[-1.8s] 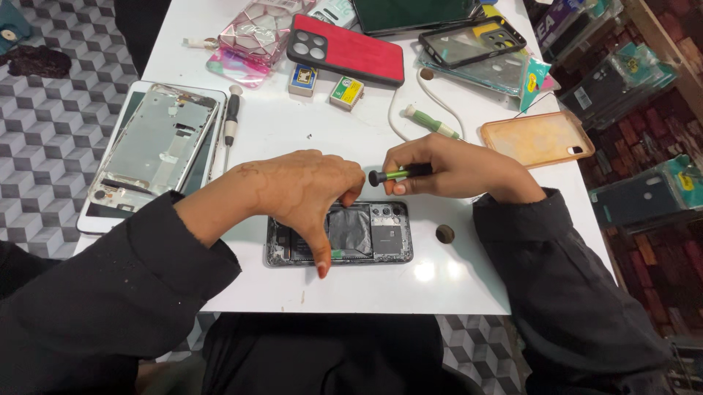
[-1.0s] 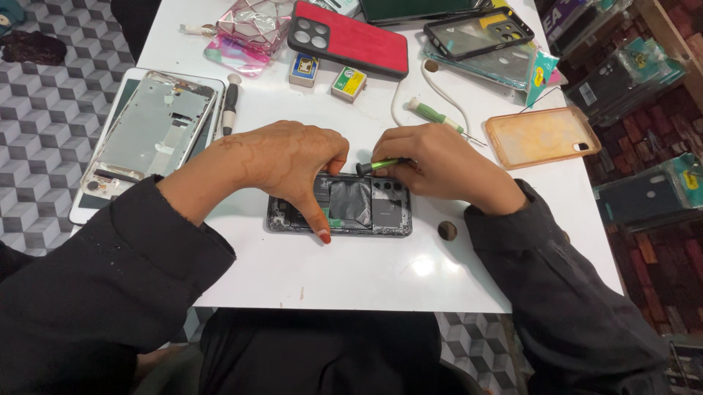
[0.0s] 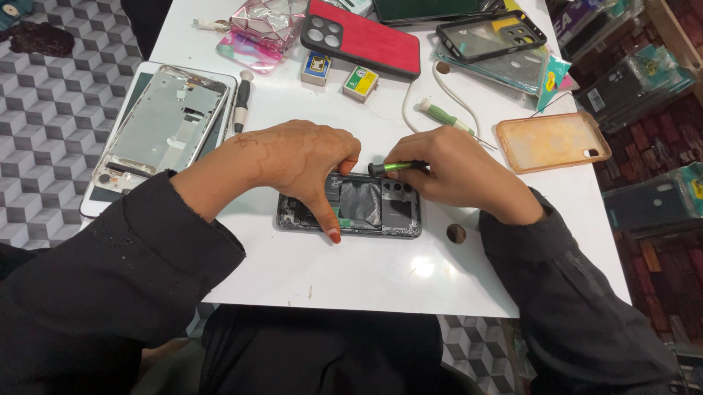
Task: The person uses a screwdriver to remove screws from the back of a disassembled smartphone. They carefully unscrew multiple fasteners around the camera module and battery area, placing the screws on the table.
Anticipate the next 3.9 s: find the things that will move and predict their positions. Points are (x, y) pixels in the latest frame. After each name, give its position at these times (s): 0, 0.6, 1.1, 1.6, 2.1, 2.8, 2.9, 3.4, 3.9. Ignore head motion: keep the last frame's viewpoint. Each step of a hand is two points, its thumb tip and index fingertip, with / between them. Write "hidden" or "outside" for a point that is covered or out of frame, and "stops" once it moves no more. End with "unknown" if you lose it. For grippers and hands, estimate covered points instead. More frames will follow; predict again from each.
right hand: (401, 177)/(389, 166) (383, 181)/(382, 168) (386, 180)/(383, 167) (389, 180)/(385, 168) (393, 178)/(386, 167) (388, 179)/(383, 172) (391, 177)/(384, 172) (388, 178)/(383, 168) (386, 178)/(378, 153)

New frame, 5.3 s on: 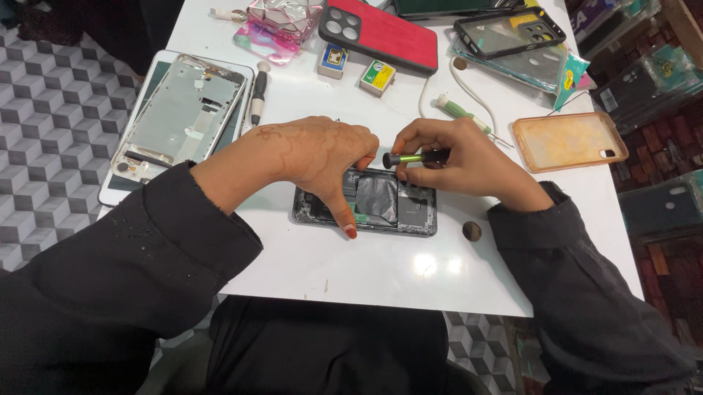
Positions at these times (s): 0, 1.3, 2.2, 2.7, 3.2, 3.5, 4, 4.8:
green and black screwdriver: (422, 157) (435, 126) (432, 128) (431, 123) (431, 127) (431, 128) (429, 128) (426, 137)
right hand: (402, 177)/(399, 153) (440, 126)/(465, 78) (435, 125)/(458, 80) (434, 118)/(453, 70) (434, 125)/(456, 76) (431, 128)/(455, 79) (431, 127)/(455, 80) (433, 124)/(453, 93)

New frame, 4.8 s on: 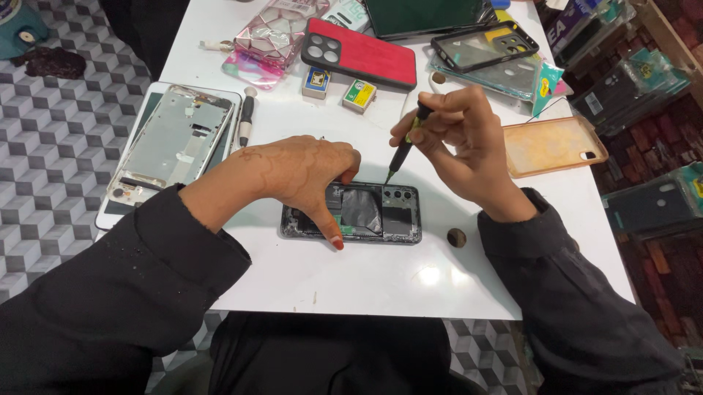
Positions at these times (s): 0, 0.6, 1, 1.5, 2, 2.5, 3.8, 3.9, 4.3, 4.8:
left hand: (333, 250)/(335, 186) (332, 250)/(336, 182) (334, 250)/(337, 183) (326, 140)/(309, 124) (311, 139)/(314, 130) (304, 126)/(304, 124) (303, 125)/(304, 123) (303, 127)/(303, 124) (299, 123)/(301, 123) (298, 125)/(300, 126)
right hand: (412, 132)/(426, 103) (416, 134)/(443, 107) (412, 136)/(442, 102) (413, 134)/(456, 117) (410, 135)/(442, 109) (409, 137)/(439, 109) stops

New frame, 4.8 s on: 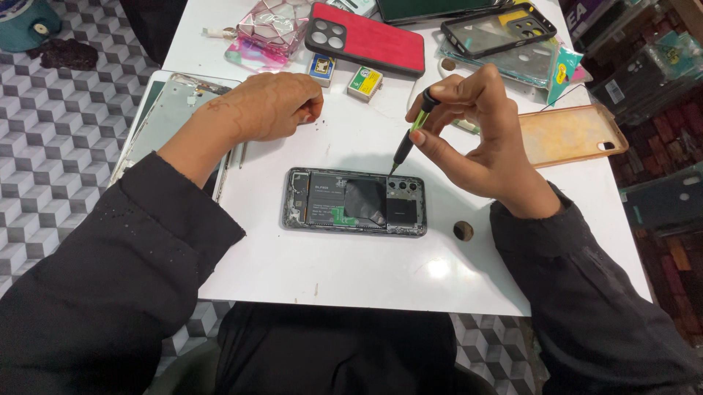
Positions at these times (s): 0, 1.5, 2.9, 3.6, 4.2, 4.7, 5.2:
green and black screwdriver: (411, 134) (411, 138) (411, 137) (408, 144) (408, 132) (460, 115) (428, 162)
left hand: (304, 115)/(306, 116) (291, 119)/(310, 104) (372, 210)/(371, 201) (367, 207)/(362, 197) (367, 206)/(365, 197) (385, 179)/(374, 166) (375, 182)/(371, 164)
right hand: (415, 131)/(443, 99) (422, 128)/(444, 111) (412, 134)/(458, 109) (408, 127)/(455, 105) (414, 113)/(449, 94) (473, 69)/(463, 57) (389, 168)/(386, 163)

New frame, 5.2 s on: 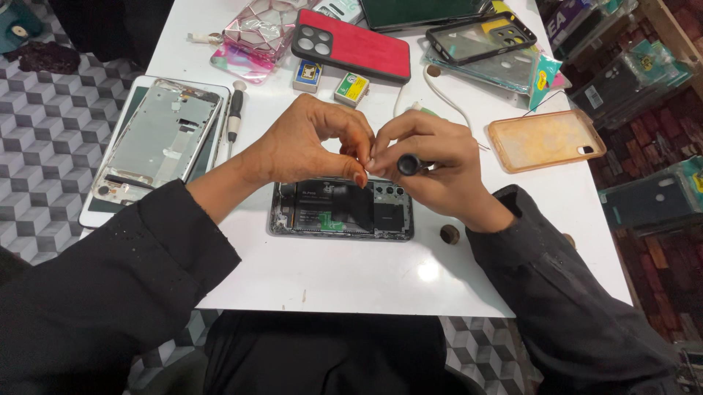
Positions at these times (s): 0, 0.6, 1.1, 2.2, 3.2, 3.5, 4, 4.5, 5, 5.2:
green and black screwdriver: (417, 165) (412, 186) (449, 108) (414, 165) (400, 183) (398, 183) (422, 137) (403, 154) stops
black smartphone with back removed: (342, 210) (342, 210) (342, 210) (336, 191) stops
left hand: (366, 185)/(361, 167) (365, 186)/(370, 164) (349, 236)/(394, 161) (352, 233)/(358, 171) (350, 222)/(360, 167) stops
right hand: (379, 170)/(376, 165) (389, 153)/(388, 150) (424, 121)/(424, 115) (396, 194)/(395, 192) (392, 208)/(371, 201) (390, 206)/(372, 202) (426, 128)/(423, 149) (412, 134)/(438, 106) (409, 138)/(433, 108) (408, 138)/(433, 108)

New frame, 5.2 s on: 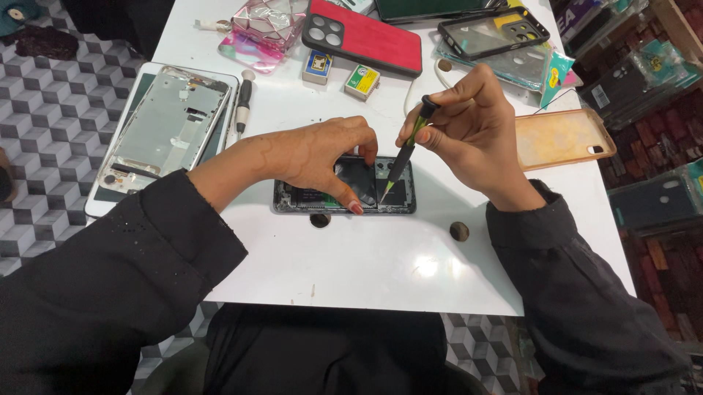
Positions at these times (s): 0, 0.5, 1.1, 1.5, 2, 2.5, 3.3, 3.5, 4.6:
green and black screwdriver: (406, 149) (406, 165) (414, 161) (422, 162) (424, 171) (420, 171) stops
black smartphone with back removed: (344, 184) (344, 185) (357, 178) stops
left hand: (356, 217)/(366, 163) (355, 218)/(365, 166) (335, 105)/(331, 96) (317, 115)/(320, 107) (318, 116)/(319, 115) (304, 115)/(320, 113) (302, 110)/(318, 103) (302, 111)/(318, 104) (339, 114)/(345, 107)
right hand: (417, 133)/(444, 103) (425, 149)/(444, 130) (422, 152)/(456, 132) (435, 153)/(467, 138) (432, 170)/(449, 153) (419, 174)/(455, 155) (434, 168)/(445, 153) (434, 172)/(447, 157) (426, 175)/(466, 149)

